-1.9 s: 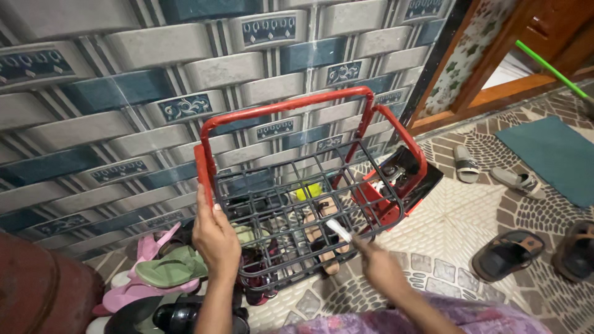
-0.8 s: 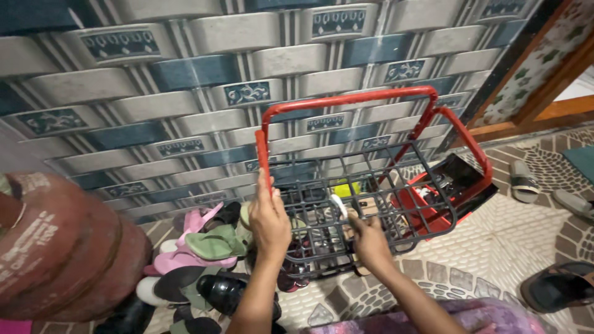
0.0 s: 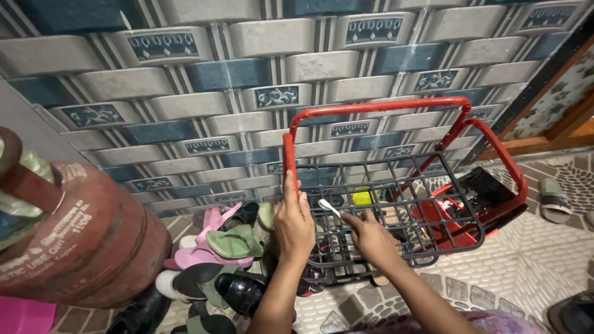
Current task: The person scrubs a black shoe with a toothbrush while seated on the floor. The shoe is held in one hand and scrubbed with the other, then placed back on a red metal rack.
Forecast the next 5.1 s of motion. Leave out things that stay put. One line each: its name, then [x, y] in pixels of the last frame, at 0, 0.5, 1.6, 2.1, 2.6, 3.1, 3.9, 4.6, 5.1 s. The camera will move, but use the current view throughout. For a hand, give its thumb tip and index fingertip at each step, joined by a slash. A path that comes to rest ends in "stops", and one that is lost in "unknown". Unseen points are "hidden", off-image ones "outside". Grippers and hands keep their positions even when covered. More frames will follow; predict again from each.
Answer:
white and green toothbrush: [337, 212] [338, 215] [326, 200] [334, 195] [455, 191] [387, 185] [360, 177] [398, 170] [305, 172]
right hand: [353, 232]/[344, 215] [354, 231]/[344, 216] [331, 217]/[329, 203] [348, 218]/[341, 198] [453, 209]/[460, 194] [393, 203]/[390, 190] [360, 165]/[359, 165] [399, 183]/[401, 176] [316, 183]/[310, 177]

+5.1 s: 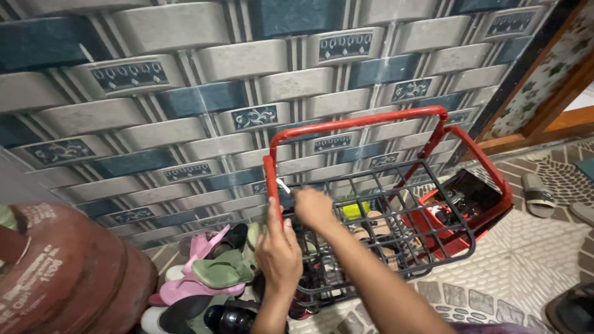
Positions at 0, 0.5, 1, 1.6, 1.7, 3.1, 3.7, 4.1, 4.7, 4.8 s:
white and green toothbrush: [288, 189] hidden hidden [289, 210] [291, 209] [294, 226] [348, 286] [360, 286] [486, 258] [486, 249]
left hand: [286, 221]/[270, 198] [286, 221]/[270, 197] [287, 222]/[271, 198] [286, 220]/[270, 197] [286, 220]/[270, 197] [279, 215]/[266, 195] stops
right hand: [300, 201]/[293, 194] [326, 164]/[328, 166] [420, 162]/[424, 163] [299, 214]/[304, 214] [302, 215]/[305, 214] [314, 235]/[300, 225] [385, 303]/[360, 278] [397, 302]/[372, 281] [521, 275]/[499, 261] [519, 268]/[498, 254]

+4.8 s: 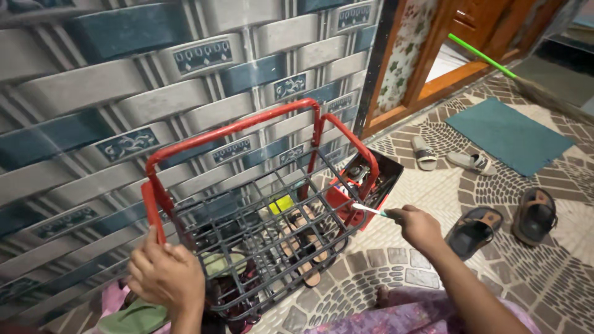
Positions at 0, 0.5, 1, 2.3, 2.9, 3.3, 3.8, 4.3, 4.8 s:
white and green toothbrush: [379, 212] [374, 207] [366, 199] [330, 164] [309, 166] [219, 204] [281, 174] [218, 208] [303, 190]
left hand: [168, 243]/[153, 231] [167, 243]/[154, 232] [204, 247]/[189, 224] [280, 263]/[273, 235] [280, 261]/[271, 238] [273, 245]/[277, 240] [277, 260]/[267, 238] [274, 261]/[272, 243] [258, 249]/[242, 223]
right hand: [403, 221]/[388, 214] [393, 216]/[384, 206] [382, 211]/[374, 199] [339, 176]/[337, 166] [315, 179]/[313, 170] [236, 212]/[226, 206] [288, 186]/[286, 176] [241, 219]/[229, 209] [317, 209]/[313, 193]

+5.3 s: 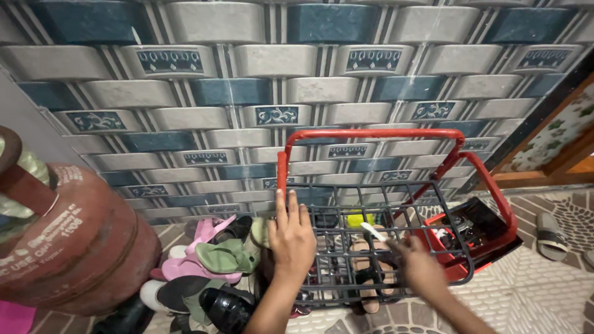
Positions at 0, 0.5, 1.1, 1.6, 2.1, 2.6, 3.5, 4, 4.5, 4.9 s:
white and green toothbrush: [381, 238] [379, 240] [376, 229] [375, 229] [369, 236] [391, 254] [445, 253] [409, 228] [360, 236] [358, 239]
left hand: [302, 217]/[300, 205] [302, 218]/[302, 206] [306, 224]/[306, 210] [305, 226]/[308, 219] [303, 229]/[305, 222] [301, 230]/[302, 219] [306, 228]/[308, 219] [240, 221]/[231, 206] [218, 291]/[215, 293] outside
right hand: [403, 261]/[390, 241] [397, 272]/[388, 247] [398, 257]/[388, 235] [388, 255]/[382, 233] [391, 260]/[381, 241] [416, 271]/[408, 254] [475, 270]/[455, 263] [421, 256]/[423, 231] [367, 289]/[356, 247] [366, 294]/[355, 249]

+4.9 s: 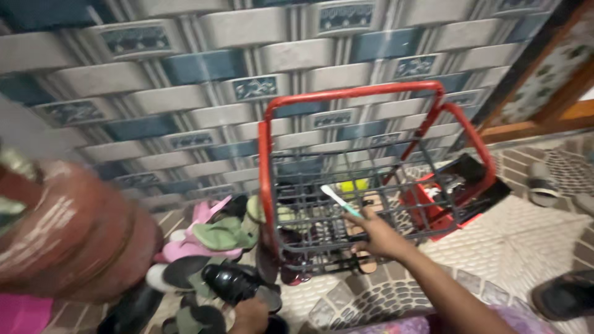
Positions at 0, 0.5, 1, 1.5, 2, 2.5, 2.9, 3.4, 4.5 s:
white and green toothbrush: [343, 203] [347, 197] [443, 190] [589, 214] outside outside outside outside [576, 192]
glossy black lace-up shoe: [239, 285] [298, 292] outside outside outside [561, 203] [537, 197] [540, 195] outside
tan sandal with black straps: [362, 245] [362, 245] [362, 245] [362, 245] [362, 245] [362, 245] [363, 227] [364, 243] [479, 289]
tan sandal with black straps and dark sole: [374, 208] [374, 208] [374, 208] [374, 208] [374, 208] [374, 208] [385, 208] [389, 225] hidden
left hand: [270, 311]/[266, 307] [289, 291]/[280, 279] [414, 325]/[406, 291] [483, 313]/[483, 284] [407, 278]/[401, 264] [420, 290]/[411, 282] [435, 305]/[426, 292] [436, 305]/[426, 287] [449, 296]/[443, 234]
right hand: [354, 253]/[341, 213] [359, 235]/[351, 201] [453, 208]/[452, 203] [571, 221]/[554, 226] outside [577, 216]/outside [562, 214]/[585, 208] [552, 215]/[576, 213] [534, 204]/[536, 210]

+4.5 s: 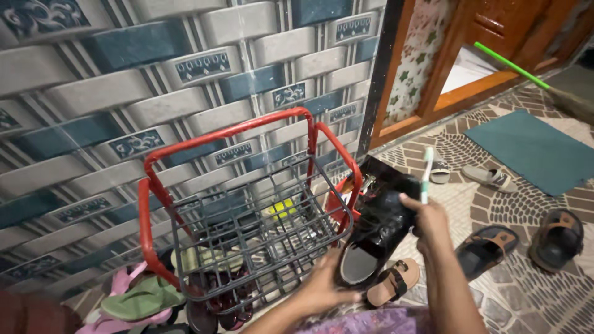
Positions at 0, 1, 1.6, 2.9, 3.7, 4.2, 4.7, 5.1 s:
white and green toothbrush: [426, 176] [250, 256] [268, 225] [257, 260] [301, 202] [279, 232] [298, 202] [315, 185]
glossy black lace-up shoe: [378, 234] [245, 243] [236, 240] [250, 228] [267, 233] [269, 227] [265, 228] [262, 227]
left hand: [357, 299]/[342, 242] [226, 263]/[246, 257] [214, 261]/[241, 259] [216, 246]/[251, 237] [230, 247]/[259, 240] [234, 242]/[250, 231] [254, 254]/[238, 230] [254, 258]/[233, 231]
right hand: [401, 194]/[407, 198] [275, 270]/[268, 252] [292, 242]/[283, 225] [291, 271]/[271, 255] [322, 221]/[311, 202] [305, 247]/[290, 230] [318, 220]/[312, 203] [326, 210]/[325, 190]

